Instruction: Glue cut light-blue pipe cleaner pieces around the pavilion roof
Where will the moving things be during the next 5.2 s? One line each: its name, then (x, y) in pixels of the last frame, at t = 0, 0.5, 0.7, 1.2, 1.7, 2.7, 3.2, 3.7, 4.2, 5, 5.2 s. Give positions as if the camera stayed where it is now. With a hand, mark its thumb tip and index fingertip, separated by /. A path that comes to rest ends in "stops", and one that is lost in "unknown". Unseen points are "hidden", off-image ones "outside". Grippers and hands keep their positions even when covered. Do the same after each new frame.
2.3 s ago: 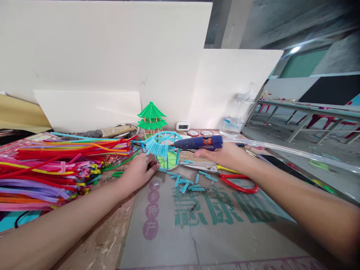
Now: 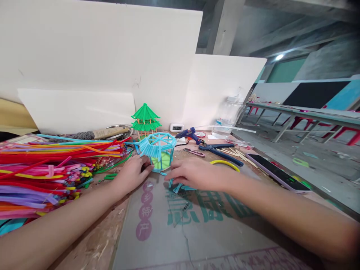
short light-blue pipe cleaner piece: (170, 182) (171, 166) (170, 166) (163, 172) (174, 153) (168, 152) (167, 151) (166, 152) stops
left hand: (153, 166)/(148, 170) (152, 165)/(146, 167) (152, 168)/(145, 175) (158, 174)/(156, 176) (147, 166)/(143, 172) (153, 166)/(151, 169) stops
right hand: (174, 182)/(167, 184) (174, 159)/(177, 159) (172, 160)/(176, 161) (168, 174)/(168, 173) (174, 159)/(176, 163) (168, 154)/(171, 159) (167, 154)/(170, 160) (166, 153)/(169, 161) (170, 153)/(166, 142) (167, 160)/(164, 144) (166, 158)/(164, 146)

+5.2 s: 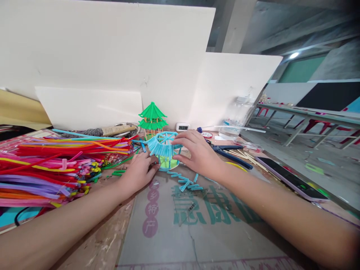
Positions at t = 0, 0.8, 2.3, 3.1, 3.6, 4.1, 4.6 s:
right hand: (174, 157)/(171, 145) (175, 159)/(173, 153) (174, 158)/(173, 154) (175, 153)/(173, 141) (177, 153)/(173, 139) (177, 152)/(173, 140) (171, 159)/(171, 146)

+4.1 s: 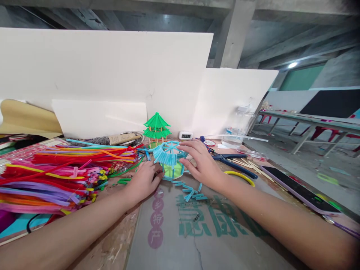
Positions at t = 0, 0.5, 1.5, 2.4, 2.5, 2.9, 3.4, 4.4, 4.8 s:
right hand: (181, 161)/(177, 150) (175, 168)/(175, 155) (176, 166)/(175, 152) (196, 143)/(192, 138) (196, 145)/(193, 141) (198, 163)/(199, 166) (193, 166)/(197, 168) (179, 166)/(179, 153) (184, 179)/(183, 182)

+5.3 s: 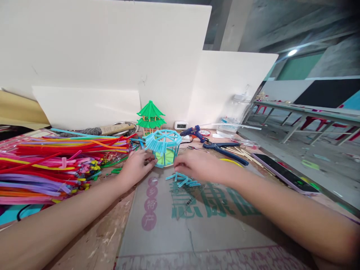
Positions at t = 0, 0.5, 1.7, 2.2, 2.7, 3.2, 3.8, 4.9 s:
dark blue hot glue gun: (191, 131) (191, 131) (192, 132) (194, 127) (209, 137) (197, 151) stops
right hand: (178, 167)/(178, 170) (171, 165)/(171, 164) (195, 139)/(197, 133) (196, 135)/(194, 135) (200, 143)/(194, 147) (191, 157)/(189, 161) (191, 154)/(198, 166) (188, 153)/(183, 151)

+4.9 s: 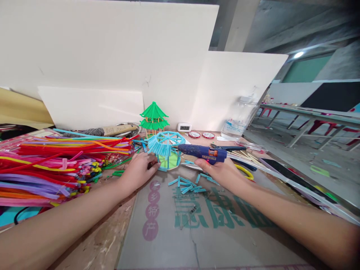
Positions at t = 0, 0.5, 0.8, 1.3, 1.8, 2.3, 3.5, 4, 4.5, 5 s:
right hand: (193, 157)/(187, 155) (192, 159)/(186, 149) (192, 160)/(188, 151) (195, 159)/(194, 167) (195, 159)/(190, 157) (196, 159)/(191, 159) (193, 159)/(186, 150) stops

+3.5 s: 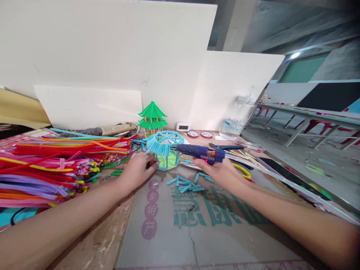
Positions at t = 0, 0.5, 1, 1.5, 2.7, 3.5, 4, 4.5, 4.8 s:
dark blue hot glue gun: (201, 152) (200, 153) (201, 153) (202, 150) (208, 142) (201, 142) (197, 154) stops
right hand: (192, 158)/(184, 149) (192, 159)/(185, 150) (192, 158)/(186, 152) (194, 155)/(186, 150) (202, 147)/(204, 165) (192, 147)/(192, 160) (191, 159)/(191, 171) (189, 160)/(192, 168) (188, 160)/(183, 155)

